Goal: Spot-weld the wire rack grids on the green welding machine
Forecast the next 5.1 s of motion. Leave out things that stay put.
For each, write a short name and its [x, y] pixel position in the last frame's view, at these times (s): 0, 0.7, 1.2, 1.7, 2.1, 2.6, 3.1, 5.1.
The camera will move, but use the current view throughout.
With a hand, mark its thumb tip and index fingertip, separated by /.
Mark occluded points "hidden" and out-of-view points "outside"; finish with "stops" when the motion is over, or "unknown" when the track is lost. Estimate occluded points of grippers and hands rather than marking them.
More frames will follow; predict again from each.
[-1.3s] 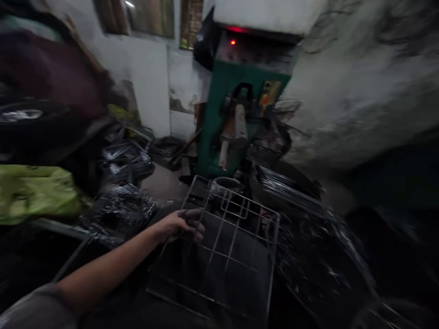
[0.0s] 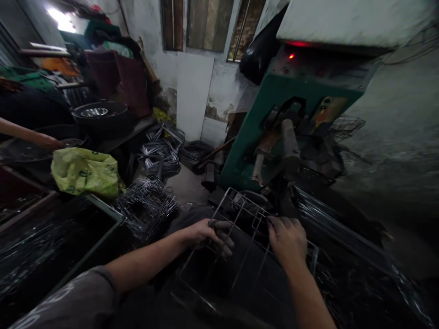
wire rack grid: [244, 260] [245, 257] [247, 243] [251, 233] [252, 230] [252, 232] [248, 227] [245, 236]
left hand: [218, 243]/[234, 227] [220, 242]/[235, 227] [227, 221]/[243, 209] [231, 213]/[244, 201] [231, 212]/[245, 199] [230, 213]/[244, 200] [215, 211]/[229, 196] [208, 217]/[221, 199]
right hand: [270, 221]/[268, 218] [272, 222]/[269, 217] [277, 205]/[271, 199] [277, 196]/[272, 193] stops

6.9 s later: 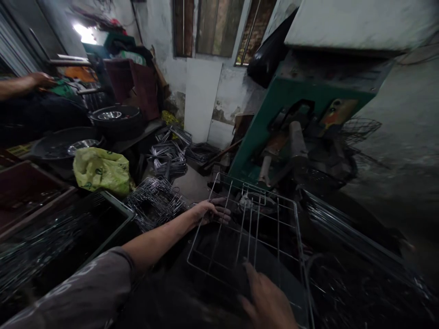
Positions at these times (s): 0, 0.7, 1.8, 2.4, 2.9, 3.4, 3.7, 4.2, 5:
wire rack grid: [247, 236] [253, 233] [263, 218] [266, 215] [265, 214] [264, 214] [266, 208] [259, 188] [248, 168]
straight metal wire rod: [249, 233] [255, 231] [262, 214] [264, 215] [265, 213] [265, 214] [266, 208] [262, 188] [255, 170]
left hand: [216, 214]/[227, 200] [223, 206]/[235, 195] [230, 194]/[242, 184] [232, 193]/[243, 183] [233, 193]/[244, 183] [233, 192]/[242, 182] [235, 190]/[243, 179] [229, 181]/[234, 168] [227, 166]/[227, 155]
right hand: [246, 294]/[241, 266] [254, 286]/[243, 262] [257, 264]/[250, 246] [260, 260]/[253, 242] [261, 261]/[253, 244] [263, 265]/[254, 246] [270, 253]/[260, 239] [275, 230]/[266, 215] [278, 194]/[277, 188]

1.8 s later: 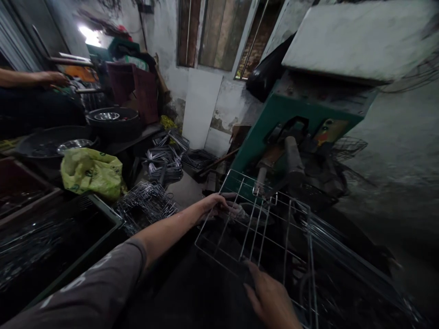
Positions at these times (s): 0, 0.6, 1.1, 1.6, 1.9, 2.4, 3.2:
wire rack grid: [257, 233] [260, 230] [259, 229] [257, 228] [260, 223] [254, 201] [244, 180]
straight metal wire rod: [256, 228] [258, 230] [259, 227] [259, 228] [260, 223] [257, 201] [250, 182]
left hand: [225, 206]/[236, 196] [226, 205]/[238, 195] [228, 205]/[239, 195] [227, 204]/[237, 194] [230, 202]/[238, 191] [224, 192]/[229, 179] [222, 177]/[223, 165]
right hand: [250, 284]/[242, 262] [253, 279]/[246, 258] [254, 280]/[246, 261] [255, 284]/[246, 263] [263, 272]/[253, 255] [269, 247]/[260, 230] [272, 208]/[271, 202]

